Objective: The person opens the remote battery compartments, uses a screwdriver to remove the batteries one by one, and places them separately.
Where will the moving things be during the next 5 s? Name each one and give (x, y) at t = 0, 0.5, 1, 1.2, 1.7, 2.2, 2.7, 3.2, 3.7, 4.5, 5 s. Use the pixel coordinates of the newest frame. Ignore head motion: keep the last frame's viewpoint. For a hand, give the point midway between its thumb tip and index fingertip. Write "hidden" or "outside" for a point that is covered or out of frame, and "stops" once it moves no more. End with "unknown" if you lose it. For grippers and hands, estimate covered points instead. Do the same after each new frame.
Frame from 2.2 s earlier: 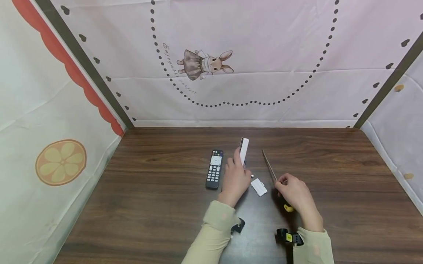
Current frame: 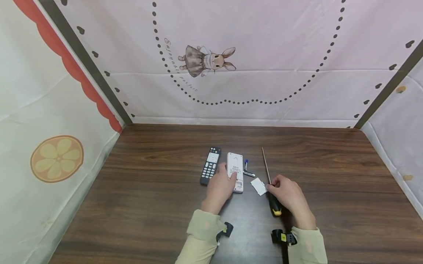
black remote control: (211, 166) (211, 166) (211, 166) (211, 166) (214, 154) (212, 165) (208, 165) (225, 159) (229, 162) (241, 161) (239, 160)
left hand: (221, 167) (225, 167) (224, 169) (222, 168) (214, 161) (205, 166) (199, 163) (215, 161) (219, 164) (233, 165) (233, 165)
right hand: (261, 185) (261, 186) (260, 184) (262, 180) (266, 174) (261, 172) (257, 172) (258, 169) (248, 172) (234, 173) (232, 174)

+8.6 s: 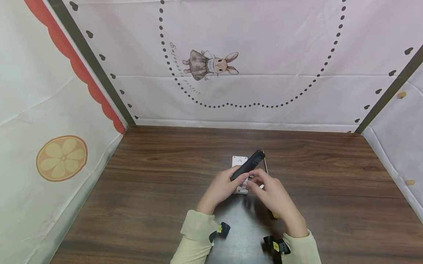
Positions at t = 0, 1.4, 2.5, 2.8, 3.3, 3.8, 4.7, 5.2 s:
black remote control: (246, 168) (245, 166) (245, 165) (237, 161) (233, 160) stops
black battery cover: hidden hidden (243, 186) (245, 186) (243, 189) (242, 192) (241, 198) (244, 206)
left hand: (239, 172) (240, 173) (239, 171) (231, 168) (228, 166) stops
right hand: (239, 178) (241, 177) (240, 177) (240, 178) (238, 180) (237, 182) (234, 187) (235, 194)

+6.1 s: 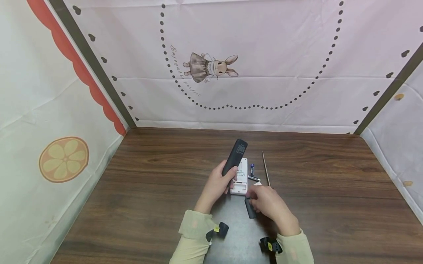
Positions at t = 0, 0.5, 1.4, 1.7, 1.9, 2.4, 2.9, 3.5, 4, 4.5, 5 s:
black remote control: (233, 161) (233, 161) (234, 162) (234, 162) (234, 162) (232, 161) (233, 162) (232, 161) (231, 160) (221, 155) (210, 151)
screwdriver with black and yellow handle: (268, 183) (268, 183) (268, 183) (268, 183) (268, 183) (269, 185) (272, 185) (271, 186) (274, 179) (271, 174) (260, 180)
left hand: (228, 168) (228, 167) (229, 168) (228, 168) (228, 167) (227, 167) (228, 168) (226, 164) (220, 162) (212, 156) (203, 152)
right hand: (240, 200) (242, 202) (240, 199) (242, 197) (242, 196) (256, 190) (259, 192) (263, 186) (266, 179) (260, 176) (251, 185)

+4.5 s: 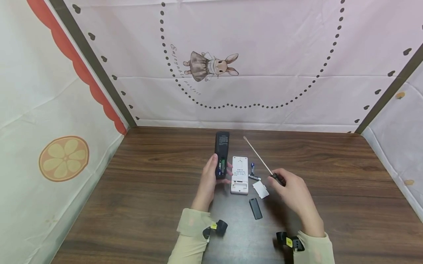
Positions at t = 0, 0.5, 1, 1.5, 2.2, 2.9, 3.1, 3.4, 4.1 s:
black remote control: (221, 155) (210, 151) (199, 149) (202, 149) (194, 149) (189, 149) (189, 149) (186, 150) (192, 153)
screwdriver with black and yellow handle: (272, 173) (260, 179) (251, 189) (252, 190) (245, 188) (242, 188) stops
left hand: (212, 155) (203, 152) (198, 150) (204, 153) (197, 152) (192, 151) stops
right hand: (261, 176) (251, 184) (244, 191) (244, 191) (236, 190) stops

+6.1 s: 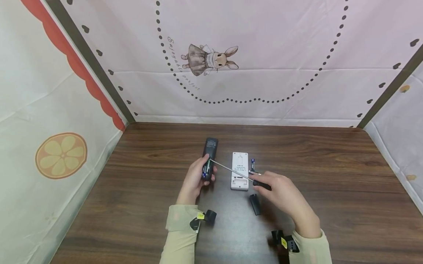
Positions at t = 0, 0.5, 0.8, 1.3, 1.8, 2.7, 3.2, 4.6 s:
screwdriver with black and yellow handle: (250, 179) (251, 181) (253, 182) (253, 186) (256, 181) (247, 166) (248, 157) (255, 157)
left hand: (201, 156) (204, 160) stops
right hand: (243, 182) (243, 183) (245, 183) (245, 186) (249, 183) (241, 172) (239, 162) (248, 161)

